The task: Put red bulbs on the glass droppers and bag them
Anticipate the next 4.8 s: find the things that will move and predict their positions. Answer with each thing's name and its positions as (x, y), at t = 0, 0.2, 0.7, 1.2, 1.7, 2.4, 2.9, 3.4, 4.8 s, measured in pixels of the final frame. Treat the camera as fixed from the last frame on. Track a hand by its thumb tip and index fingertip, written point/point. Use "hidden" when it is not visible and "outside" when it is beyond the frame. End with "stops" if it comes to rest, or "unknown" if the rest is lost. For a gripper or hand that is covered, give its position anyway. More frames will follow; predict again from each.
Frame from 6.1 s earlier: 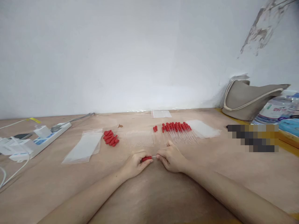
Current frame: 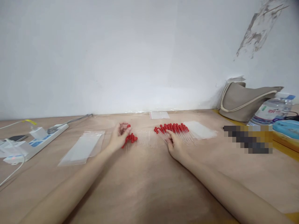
red rubber bulb: (128, 126) (140, 150) (142, 148) (143, 153) (144, 157) hidden hidden hidden hidden
clear glass dropper tube: (162, 133) (160, 141) (154, 148) (153, 152) (153, 156) hidden hidden hidden hidden
red rubber bulb: hidden (100, 159) (100, 159) (100, 159) (100, 159) (100, 159) (102, 156) (105, 154) (143, 151)
left hand: (132, 128)/(129, 124) (145, 151)/(141, 151) (146, 151)/(145, 147) (147, 153)/(149, 154) (148, 158)/(150, 157) (121, 149)/(115, 148) (99, 162)/(100, 154) (101, 160)/(106, 155) (147, 153)/(149, 151)
right hand: (167, 139)/(165, 134) (164, 143)/(161, 144) (159, 150)/(157, 151) (159, 152)/(155, 153) (157, 154)/(157, 159) (164, 133)/(166, 138) (162, 132)/(164, 135) (157, 133)/(160, 135) (159, 152)/(157, 152)

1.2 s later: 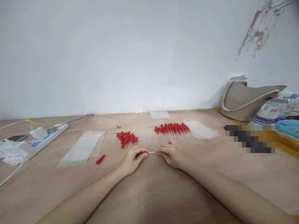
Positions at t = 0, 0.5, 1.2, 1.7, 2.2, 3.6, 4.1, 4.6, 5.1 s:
red rubber bulb: (100, 160) (100, 160) (100, 160) (102, 156) (105, 155) (143, 151) (146, 157) (145, 159) (144, 155)
clear glass dropper tube: hidden hidden hidden hidden hidden (154, 150) (155, 155) (154, 158) (152, 155)
left hand: (147, 154)/(150, 154) (149, 158)/(151, 157) (121, 149)/(115, 148) (99, 163)/(100, 155) (101, 160)/(106, 155) (148, 154)/(149, 151) (149, 158)/(152, 158) (150, 160)/(151, 161) (148, 157)/(151, 152)
right hand: (160, 152)/(155, 153) (158, 154)/(158, 159) (165, 133)/(166, 138) (162, 132)/(165, 134) (157, 133)/(161, 135) (159, 152)/(157, 152) (158, 154)/(155, 156) (157, 156)/(158, 159) (157, 156)/(157, 159)

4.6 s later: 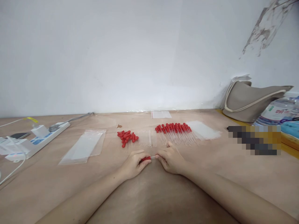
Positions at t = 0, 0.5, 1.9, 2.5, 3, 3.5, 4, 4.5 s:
left hand: (151, 160)/(152, 161) (148, 156)/(152, 152) (124, 141)/(123, 140) (136, 139)/(139, 137) (135, 139)/(137, 137) (134, 139)/(136, 138) (130, 137)/(133, 135) (140, 147)/(139, 148)
right hand: (158, 156)/(159, 159) (158, 155)/(158, 159) (154, 137)/(155, 138) (155, 134)/(156, 134) (155, 138)/(158, 137) (156, 138)/(157, 138) (157, 134)/(159, 136) (159, 141)/(156, 139)

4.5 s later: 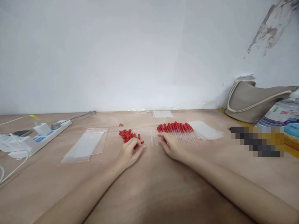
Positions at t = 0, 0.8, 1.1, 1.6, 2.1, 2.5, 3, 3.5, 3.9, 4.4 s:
red rubber bulb: (141, 144) (145, 150) (146, 154) (146, 155) (147, 154) (177, 119) hidden hidden hidden hidden
clear glass dropper tube: (160, 138) (154, 150) (155, 153) (154, 155) (156, 156) (181, 125) hidden hidden hidden hidden
red rubber bulb: (139, 136) (139, 136) (139, 136) (139, 136) (139, 136) (139, 136) (139, 136) (139, 136) (139, 136) (145, 152)
clear glass dropper tube: hidden hidden hidden hidden hidden hidden hidden hidden (158, 135) (158, 146)
left hand: (142, 146)/(140, 147) (148, 152)/(150, 150) (150, 156)/(150, 156) (150, 157)/(150, 157) (151, 157)/(151, 147) (138, 143)/(139, 139) (137, 140)/(135, 138) (139, 139)/(139, 138) (138, 141)/(141, 137) (148, 153)/(148, 153)
right hand: (161, 141)/(158, 138) (159, 152)/(155, 152) (159, 153)/(156, 153) (157, 154)/(157, 159) (158, 155)/(159, 159) (178, 124)/(180, 130) (164, 129)/(168, 133) (154, 136)/(158, 136) (158, 131)/(160, 136) (162, 148)/(161, 149)

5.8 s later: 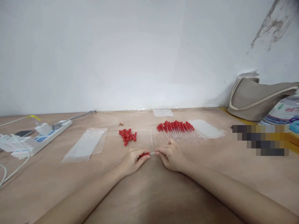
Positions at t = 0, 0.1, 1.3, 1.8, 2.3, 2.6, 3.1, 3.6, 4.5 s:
red rubber bulb: hidden hidden hidden hidden hidden (135, 138) (144, 147) (142, 142) (142, 147)
clear glass dropper tube: hidden hidden hidden hidden hidden hidden (156, 138) (153, 142) (152, 148)
left hand: (149, 157)/(151, 155) (149, 158)/(151, 156) (140, 150)/(133, 153) (135, 138)/(136, 134) (135, 138)/(137, 138) (135, 140)/(138, 132) (146, 149)/(141, 148) (144, 145)/(144, 141) (145, 149)/(148, 147)
right hand: (158, 152)/(157, 156) (157, 153)/(157, 158) (165, 127)/(167, 132) (155, 133)/(158, 136) (154, 136)/(155, 138) (154, 134)/(156, 137) (161, 140)/(157, 138) (159, 145)/(155, 146) (157, 149)/(153, 150)

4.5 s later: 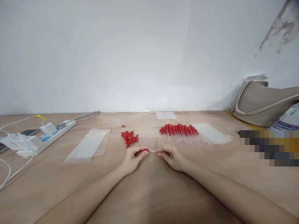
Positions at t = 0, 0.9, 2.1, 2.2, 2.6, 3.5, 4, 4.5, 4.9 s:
red rubber bulb: (145, 150) (146, 158) (190, 127) (190, 126) (190, 126) (190, 126) hidden hidden hidden
red rubber bulb: hidden hidden hidden hidden hidden (138, 134) (149, 156) (149, 152) (150, 153)
clear glass dropper tube: hidden hidden hidden hidden hidden (163, 131) (164, 145) (159, 153) (159, 154)
left hand: (148, 152)/(150, 151) (151, 160)/(152, 160) (145, 154)/(146, 153) (142, 149)/(139, 151) (137, 141)/(135, 138) (136, 136)/(137, 136) (146, 160)/(150, 156) (150, 153)/(152, 152) (152, 155)/(155, 153)
right hand: (159, 153)/(156, 154) (158, 155)/(159, 162) (191, 131)/(196, 134) (188, 130)/(192, 134) (163, 138)/(166, 139) (162, 132)/(164, 136) (169, 149)/(166, 149) (164, 156)/(161, 155) (163, 156)/(159, 156)

